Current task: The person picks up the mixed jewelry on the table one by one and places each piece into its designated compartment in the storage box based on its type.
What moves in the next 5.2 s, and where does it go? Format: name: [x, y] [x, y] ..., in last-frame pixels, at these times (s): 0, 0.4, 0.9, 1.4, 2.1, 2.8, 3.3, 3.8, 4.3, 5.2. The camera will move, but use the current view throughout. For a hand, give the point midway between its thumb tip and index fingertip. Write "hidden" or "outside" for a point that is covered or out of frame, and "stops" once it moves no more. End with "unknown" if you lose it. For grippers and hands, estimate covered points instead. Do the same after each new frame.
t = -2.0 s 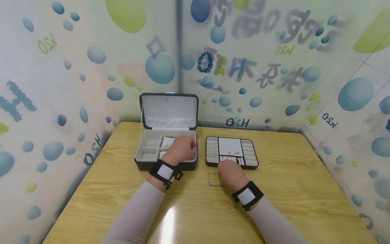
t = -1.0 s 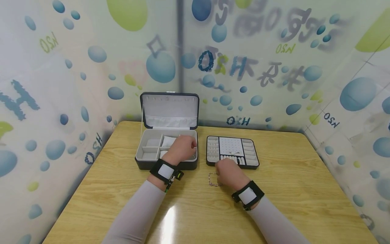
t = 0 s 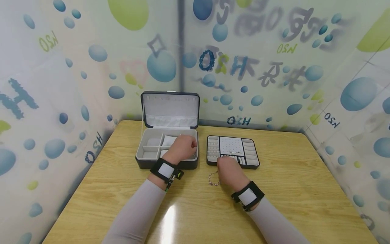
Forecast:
thin silver chain: [214, 178] [213, 179] [212, 177] [212, 175] [211, 167] [215, 149] [211, 148] [204, 138] [195, 127] [181, 112]
left hand: [192, 149] [192, 148] [192, 148] [192, 148] [188, 141] [177, 126] [172, 120] [171, 119] [169, 124] [169, 131]
right hand: [216, 169] [214, 169] [211, 168] [210, 165] [211, 157] [214, 138] [211, 136] [202, 127] [194, 114] [181, 100]

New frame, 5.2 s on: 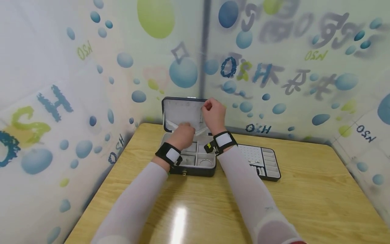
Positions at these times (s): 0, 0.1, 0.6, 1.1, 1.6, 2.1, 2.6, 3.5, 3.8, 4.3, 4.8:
left hand: [188, 136] [188, 137] [188, 139] [188, 139] [188, 130] [188, 127] [189, 127] [211, 136] [222, 141] [234, 151] [235, 155]
right hand: [201, 106] [200, 105] [197, 104] [196, 105] [202, 111] [214, 123] [231, 141] [250, 151] [256, 154] [264, 153] [268, 155]

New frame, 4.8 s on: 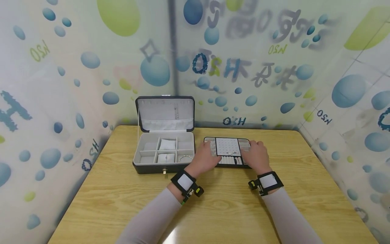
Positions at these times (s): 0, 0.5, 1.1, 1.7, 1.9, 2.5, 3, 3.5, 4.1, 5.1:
jewelry organizer tray: [229, 152] [229, 152] [228, 152] [228, 152] [229, 151] [233, 146] [229, 142] [219, 139] [203, 139] [184, 143]
left hand: [212, 149] [211, 153] [211, 154] [211, 154] [211, 153] [209, 147] [202, 142] [190, 139] [175, 140] [154, 144]
right hand: [244, 146] [245, 152] [243, 157] [243, 155] [245, 153] [255, 146] [254, 142] [243, 140] [227, 141] [208, 142]

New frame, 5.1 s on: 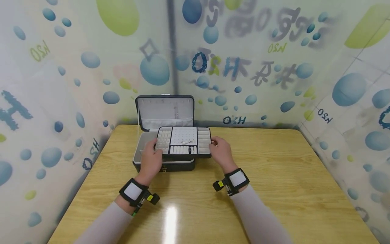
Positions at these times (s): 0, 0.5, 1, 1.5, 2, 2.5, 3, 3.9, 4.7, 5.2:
jewelry organizer tray: [184, 142] [174, 140] [166, 141] [165, 142] [165, 143] [165, 143] [166, 144] [165, 145] stops
left hand: [154, 143] [143, 142] [136, 144] [134, 144] [135, 145] [137, 146] [140, 150] [141, 150] [138, 145] [132, 127]
right hand: [207, 141] [197, 139] [191, 140] [189, 142] [189, 146] [190, 148] [189, 148] [189, 145] [190, 142] [191, 130]

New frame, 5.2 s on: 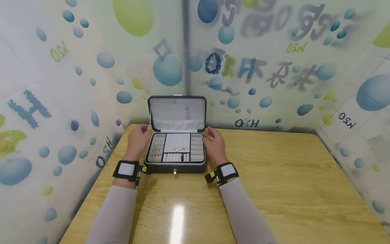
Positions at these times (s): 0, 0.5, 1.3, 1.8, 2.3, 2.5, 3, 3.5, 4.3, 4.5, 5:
navy jewelry box with hinged lid: [177, 136] [177, 136] [177, 136] [176, 138] [175, 145] [175, 147] [175, 149] stops
left hand: [144, 128] [145, 125] [146, 119] [144, 119] [143, 127] [143, 130] [146, 137] [146, 141] [147, 148] [147, 150] [148, 153]
right hand: [202, 132] [200, 131] [201, 125] [202, 125] [201, 130] [201, 132] [200, 137] [199, 142] [198, 148] [198, 149] [198, 153]

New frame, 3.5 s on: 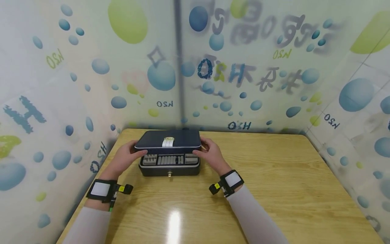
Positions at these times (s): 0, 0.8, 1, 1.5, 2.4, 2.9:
left hand: [141, 145] [142, 152] [142, 153] [143, 156] stops
right hand: [193, 144] [192, 150] [192, 151] [192, 155] stops

